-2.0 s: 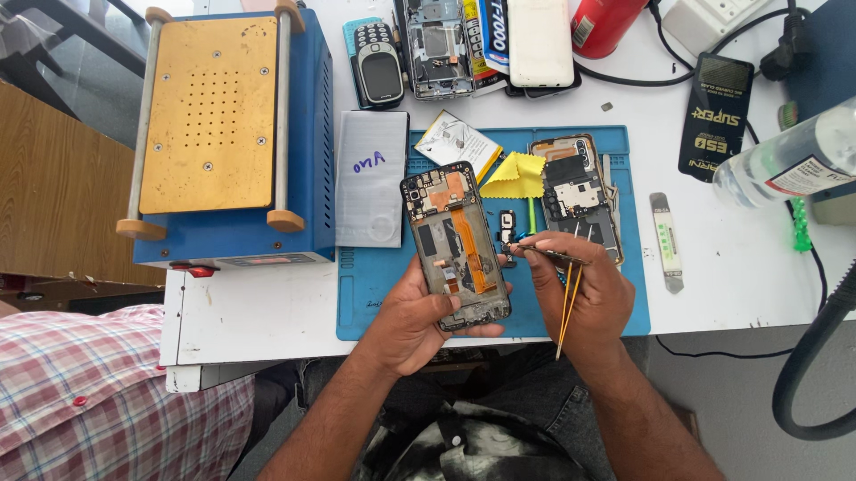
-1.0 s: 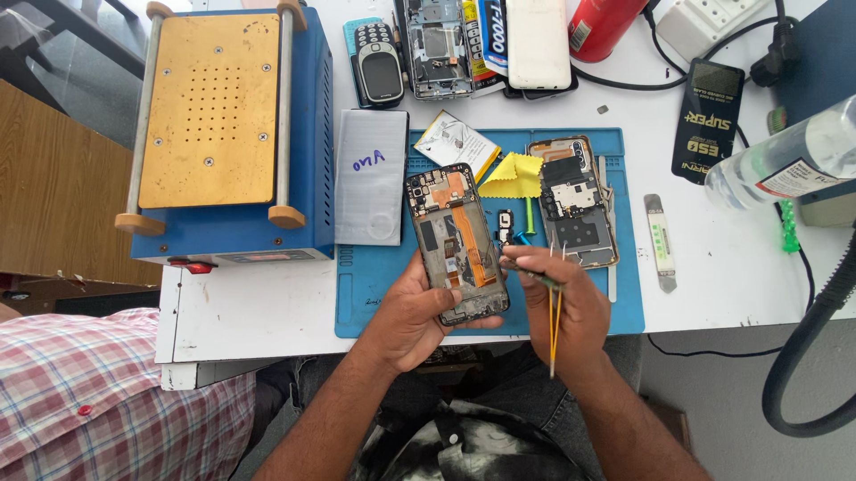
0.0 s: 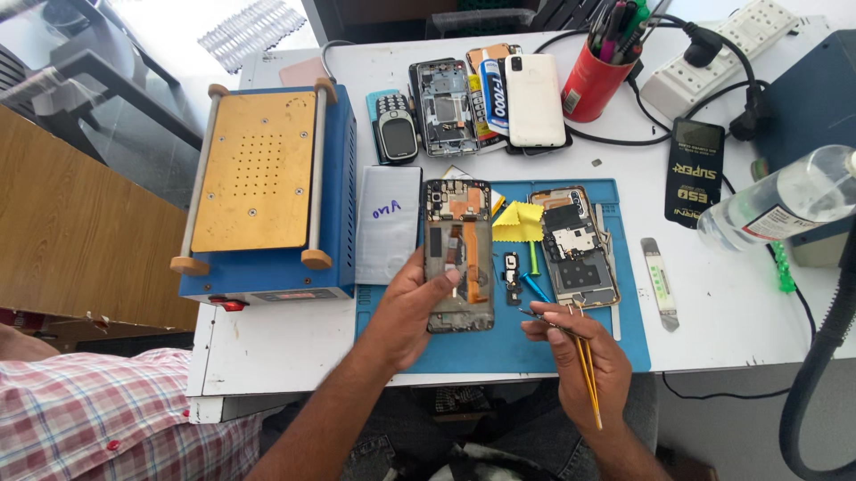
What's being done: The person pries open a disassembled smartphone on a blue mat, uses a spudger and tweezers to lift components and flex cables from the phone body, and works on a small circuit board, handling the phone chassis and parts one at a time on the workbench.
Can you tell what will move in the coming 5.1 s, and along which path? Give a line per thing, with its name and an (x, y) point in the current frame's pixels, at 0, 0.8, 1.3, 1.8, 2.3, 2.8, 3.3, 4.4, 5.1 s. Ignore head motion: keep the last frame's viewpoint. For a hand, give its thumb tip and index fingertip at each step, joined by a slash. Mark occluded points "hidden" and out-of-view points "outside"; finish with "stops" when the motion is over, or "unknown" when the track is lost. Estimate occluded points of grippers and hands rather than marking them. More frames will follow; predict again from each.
phone chassis with orange flex cable: (459, 255) (452, 331) (469, 304) (464, 291) stops
yellow tweezers: (586, 367) (571, 417) (574, 418) (550, 414) (517, 411) (520, 321) stops
small green circuit board: (550, 323) (526, 358) (532, 364) (513, 365) (470, 343) (463, 286) (460, 282) (462, 293) (459, 296)
left hand: (451, 272)/(460, 248) (441, 348)/(424, 296) (451, 357)/(411, 276) (446, 347)/(415, 276) (477, 365)/(469, 315) (434, 274)/(457, 269) (474, 295)/(465, 274) (468, 297)/(462, 292) (466, 296)/(457, 294)
right hand: (553, 333)/(548, 317) (538, 377)/(535, 361) (539, 379)/(537, 363) (516, 382)/(515, 361) (493, 375)/(488, 352) (488, 309)/(491, 280) (489, 304)/(493, 291) (487, 309)/(494, 298) (487, 309)/(493, 301)

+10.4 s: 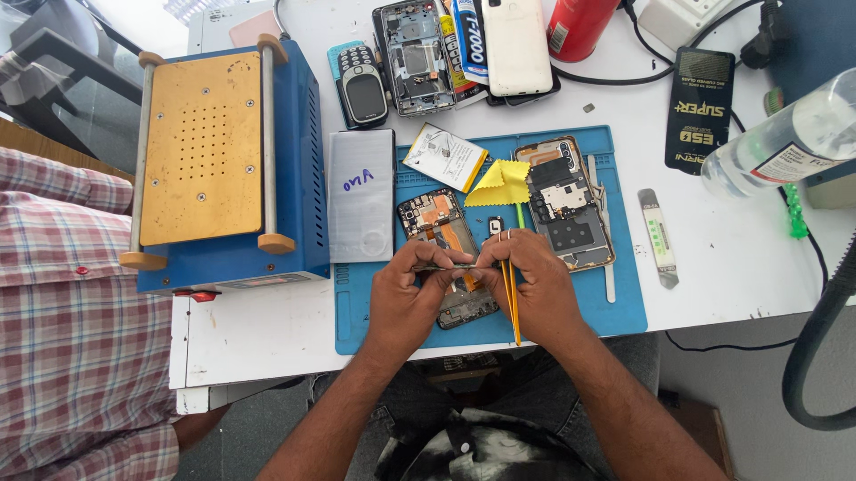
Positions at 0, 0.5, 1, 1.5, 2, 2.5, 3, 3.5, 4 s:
yellow tweezers: (511, 287) (509, 289) (508, 289) (502, 296) (488, 307) (493, 309) (495, 307) (498, 299) (498, 297)
small green circuit board: (447, 267) (446, 267) (441, 251) (446, 250) (450, 255) (452, 256) (448, 255) (439, 251) (436, 252)
left hand: (455, 267)/(449, 268) (459, 269)/(451, 266) (458, 265)/(434, 224) (454, 261)/(437, 216) (450, 262)/(436, 219) (451, 264)/(436, 213) (455, 267)/(439, 229) (446, 265)/(433, 225) (453, 270)/(435, 220)

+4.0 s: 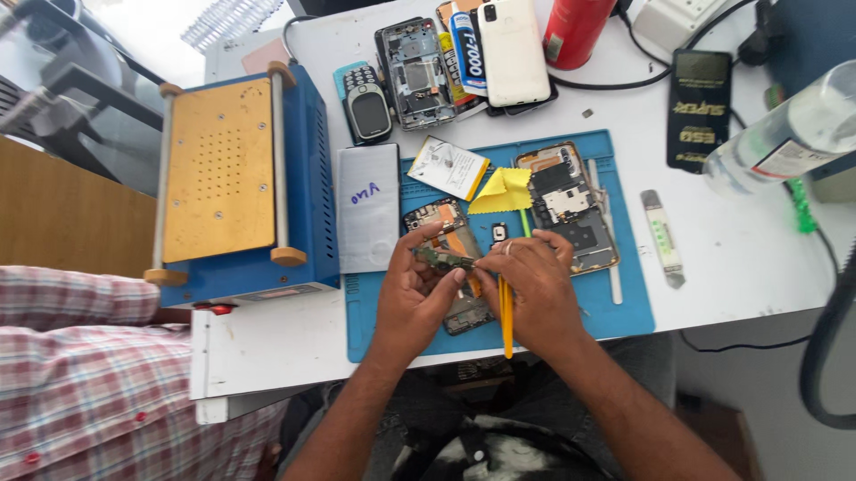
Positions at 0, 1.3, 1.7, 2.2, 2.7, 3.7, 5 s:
yellow tweezers: (506, 301) (520, 289) (520, 289) (528, 282) (530, 279) (534, 275) (505, 265)
right hand: (478, 277)/(482, 265) (487, 288)/(484, 269) (487, 288)/(483, 270) (494, 285)/(494, 272) (498, 282)/(495, 270) (500, 278)/(501, 257) (476, 273)/(484, 264)

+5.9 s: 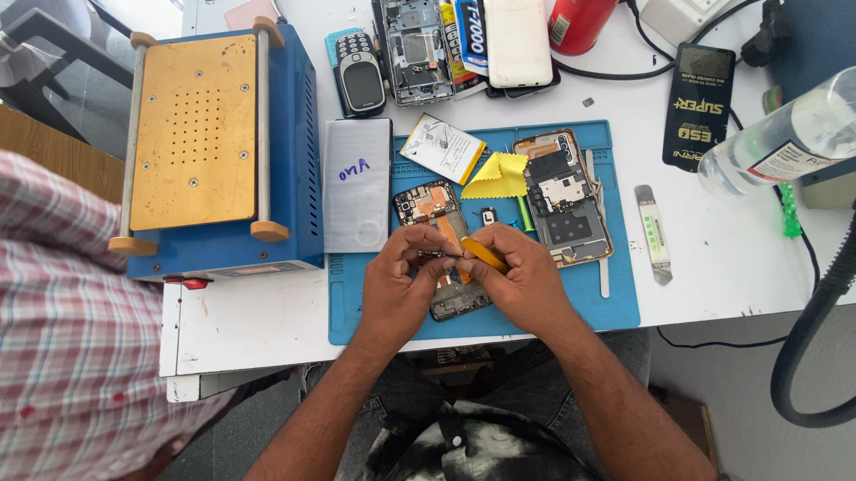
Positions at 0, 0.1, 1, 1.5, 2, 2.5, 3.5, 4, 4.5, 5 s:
yellow tweezers: (488, 257) (489, 257) (487, 256) (483, 255) (485, 256) (528, 222) (517, 245) (518, 240) (520, 237) (523, 235)
small green circuit board: (437, 254) (438, 254) (439, 255) (439, 256) (436, 260) (428, 239) (423, 239) (439, 250) (439, 249) (429, 241)
left hand: (448, 259)/(442, 239) (448, 260)/(442, 242) (451, 261)/(442, 244) (452, 263)/(445, 247) (454, 265)/(446, 246) (451, 255)/(432, 218) (438, 253)/(413, 202) (440, 258)/(428, 212) (450, 263)/(432, 213) (448, 257)/(416, 203)
right hand: (460, 263)/(467, 255) (461, 264)/(467, 255) (462, 262)/(472, 257) (462, 263)/(467, 257) (464, 263)/(470, 260) (511, 239)/(492, 238) (488, 262)/(487, 244) (487, 253)/(489, 239) stops

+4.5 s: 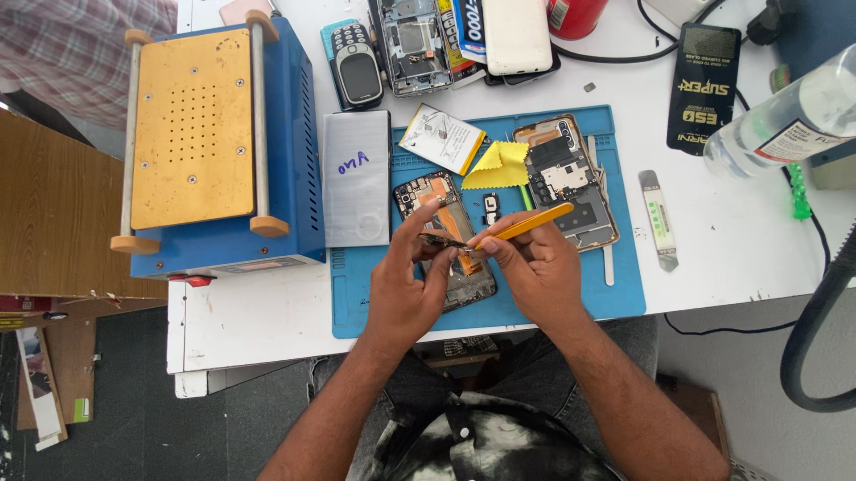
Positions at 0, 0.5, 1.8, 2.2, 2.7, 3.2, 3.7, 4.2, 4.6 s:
yellow tweezers: (523, 226) (526, 223) (500, 260) (505, 258) (497, 264) (472, 282) (475, 283) (493, 273) (469, 283)
small green circuit board: (441, 240) (430, 232) (450, 234) (453, 238) (463, 247) (448, 239) (448, 241) (457, 244) (445, 242)
left hand: (453, 254)/(433, 203) (450, 248)/(417, 194) (447, 250)/(419, 185) (441, 246)/(426, 189) (445, 248)/(438, 204) (439, 242)/(446, 219) stops
right hand: (491, 243)/(492, 232) (493, 241)/(494, 231) (470, 262)/(470, 232) (474, 259)/(473, 231) (474, 259)/(478, 248) (466, 266)/(470, 258) (466, 264)/(473, 257) (469, 263)/(477, 256) (466, 264)/(470, 256)

